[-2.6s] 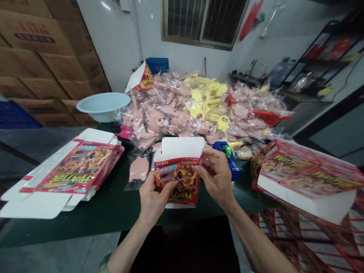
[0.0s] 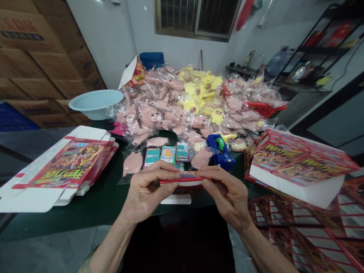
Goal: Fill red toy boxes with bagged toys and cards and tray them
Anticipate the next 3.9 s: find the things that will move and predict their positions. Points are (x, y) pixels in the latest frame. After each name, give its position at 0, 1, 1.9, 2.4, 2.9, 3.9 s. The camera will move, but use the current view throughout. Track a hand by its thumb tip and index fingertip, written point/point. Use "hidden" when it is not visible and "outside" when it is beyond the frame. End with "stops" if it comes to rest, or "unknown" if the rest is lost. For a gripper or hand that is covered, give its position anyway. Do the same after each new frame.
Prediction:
strip of clear tape: hidden hidden hidden (223, 173) (214, 189) (184, 182)
left hand: (176, 184)/(181, 180) (173, 188)/(182, 182) (175, 187)/(166, 173) (174, 184)/(166, 173) (173, 186)/(166, 174) (178, 183)/(180, 174)
right hand: (205, 181)/(199, 176) (204, 184)/(201, 180) (225, 155)/(228, 157) (229, 161)/(228, 166) (211, 196)/(209, 203) (179, 188)/(180, 204)

